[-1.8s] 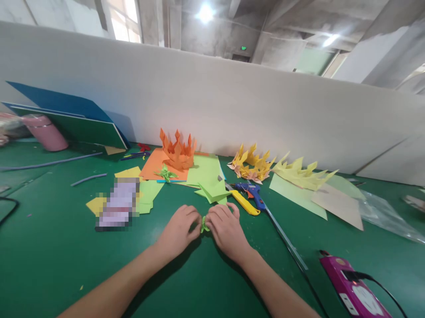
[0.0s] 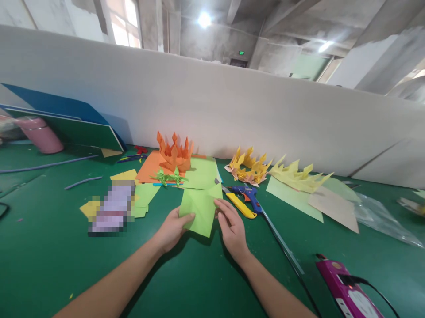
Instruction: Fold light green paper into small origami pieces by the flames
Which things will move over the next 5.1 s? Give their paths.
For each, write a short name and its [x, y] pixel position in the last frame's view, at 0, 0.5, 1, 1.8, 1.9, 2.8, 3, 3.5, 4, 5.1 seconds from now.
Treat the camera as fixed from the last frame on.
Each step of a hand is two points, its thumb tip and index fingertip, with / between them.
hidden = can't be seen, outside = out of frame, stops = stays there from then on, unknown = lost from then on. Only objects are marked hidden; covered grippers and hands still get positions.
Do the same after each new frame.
light green paper square: [198, 212] [200, 211] [199, 220] [206, 220] [207, 221] [208, 221] [209, 223] [211, 227] stops
left hand: [200, 214]/[199, 208] [201, 218]/[198, 206] [197, 216]/[194, 212] [202, 220]/[198, 224] [203, 221]/[198, 226] [205, 221]/[202, 215] [206, 222]/[202, 216] [207, 226]/[201, 218] [207, 226]/[211, 225] [207, 230]/[209, 224]
right hand: [221, 213]/[213, 201] [207, 224]/[198, 216] [208, 221]/[207, 226] [207, 223]/[204, 215] [207, 221]/[205, 220] [207, 218]/[207, 220] [208, 217]/[205, 214] [209, 215]/[207, 215] [211, 213]/[212, 217] [209, 213]/[208, 216]

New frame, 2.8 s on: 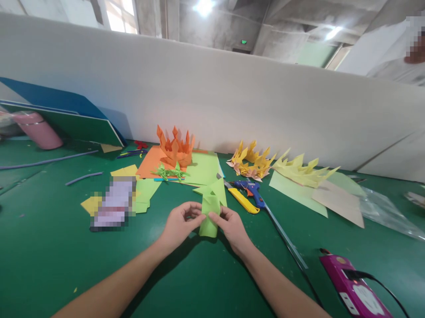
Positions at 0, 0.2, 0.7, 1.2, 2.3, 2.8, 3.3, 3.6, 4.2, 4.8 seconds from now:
light green paper square: [210, 216] [210, 219] [213, 223] [213, 225] [212, 225] [212, 226] [201, 217] stops
left hand: [207, 216]/[203, 210] [207, 217]/[203, 211] [209, 221]/[203, 214] [208, 222]/[212, 220] [208, 226]/[211, 220] [206, 227]/[212, 218] [195, 219]/[200, 211] [196, 219]/[200, 212] stops
right hand: [208, 214]/[208, 215] [209, 213]/[206, 209] [210, 211]/[208, 210] [212, 209]/[213, 213] [210, 208]/[210, 211] [210, 209]/[212, 212] [207, 218]/[201, 222] [203, 222]/[197, 225] [203, 221]/[200, 225] [204, 222]/[202, 226]

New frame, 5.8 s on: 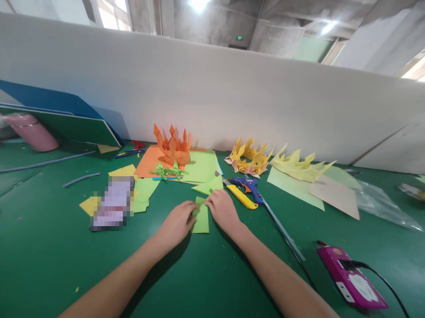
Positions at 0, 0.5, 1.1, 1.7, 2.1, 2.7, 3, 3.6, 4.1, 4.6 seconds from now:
light green paper square: [201, 216] [201, 215] [201, 213] [201, 205] [203, 208] [200, 209] [199, 210] [200, 206] stops
left hand: [193, 218]/[202, 212] [192, 218]/[201, 211] [197, 219]/[200, 212] [191, 209]/[199, 201] [193, 209]/[205, 202] [181, 211]/[191, 218] [191, 222]/[193, 222] [190, 210]/[187, 215] [191, 209]/[188, 214] [189, 209]/[186, 209]
right hand: [207, 200]/[206, 206] [207, 213]/[208, 222] [208, 210]/[205, 195] [214, 208]/[210, 195] [214, 210]/[210, 206] [209, 219]/[206, 223] [210, 218]/[208, 223] [214, 211]/[210, 210] [214, 214]/[205, 215] [213, 215]/[205, 215]

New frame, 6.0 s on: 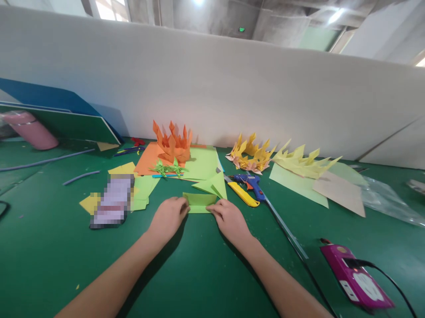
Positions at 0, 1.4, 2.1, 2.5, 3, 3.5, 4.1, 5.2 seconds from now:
light green paper square: [199, 203] [200, 203] [200, 204] [200, 205] [199, 205] [199, 205] [202, 211] [203, 206]
left hand: [187, 207]/[186, 213] [192, 217]/[200, 214] [192, 218]/[203, 213] [185, 216]/[192, 222] [169, 218]/[176, 222] [194, 211]/[191, 189] [188, 208]/[197, 192] [195, 207]/[198, 205]
right hand: [212, 209]/[205, 209] [213, 211]/[204, 210] [211, 217]/[205, 214] [223, 214]/[214, 215] [223, 214]/[214, 215] [222, 214]/[215, 217] [213, 210]/[208, 198] [214, 213]/[207, 203]

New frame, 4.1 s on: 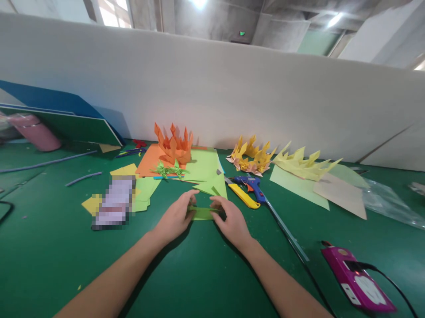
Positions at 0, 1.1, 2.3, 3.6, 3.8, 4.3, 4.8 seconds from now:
left hand: [189, 210]/[198, 194] [196, 209]/[199, 207] [195, 211]/[197, 208] [203, 214]/[202, 217] [203, 207]/[200, 208] [202, 204]/[198, 197] [205, 207]/[198, 206]
right hand: [214, 212]/[209, 200] [215, 214]/[208, 204] [215, 211]/[210, 209] [208, 214]/[205, 220] [210, 214]/[206, 216] [211, 210]/[207, 210] [208, 211]/[208, 214]

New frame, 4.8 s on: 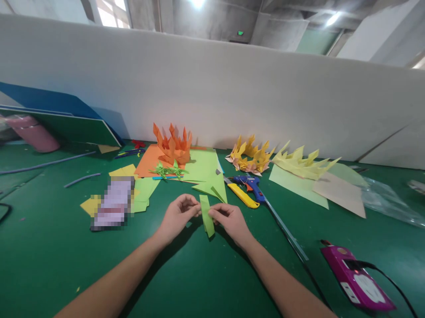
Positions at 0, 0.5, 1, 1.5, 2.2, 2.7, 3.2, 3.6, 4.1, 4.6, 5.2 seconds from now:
light green paper square: [207, 216] [204, 215] [206, 219] [206, 219] [205, 221] [205, 226] [205, 225] [204, 224] [201, 219] [205, 224] hidden
left hand: [204, 207]/[197, 206] [205, 207]/[202, 205] [208, 212]/[205, 209] [207, 212]/[203, 207] [207, 211]/[204, 210] [210, 216]/[198, 207] [210, 215]/[198, 207] [208, 214]/[197, 206] [203, 210]/[210, 204] [206, 214]/[214, 205] unknown
right hand: [207, 212]/[207, 214] [209, 208]/[213, 211] [207, 212]/[212, 219] [206, 212]/[215, 219] [205, 213]/[213, 219] [207, 209]/[209, 217] [210, 207]/[219, 222] [216, 200]/[214, 216] [209, 206]/[212, 210] [210, 208]/[214, 213] [206, 214]/[209, 218]

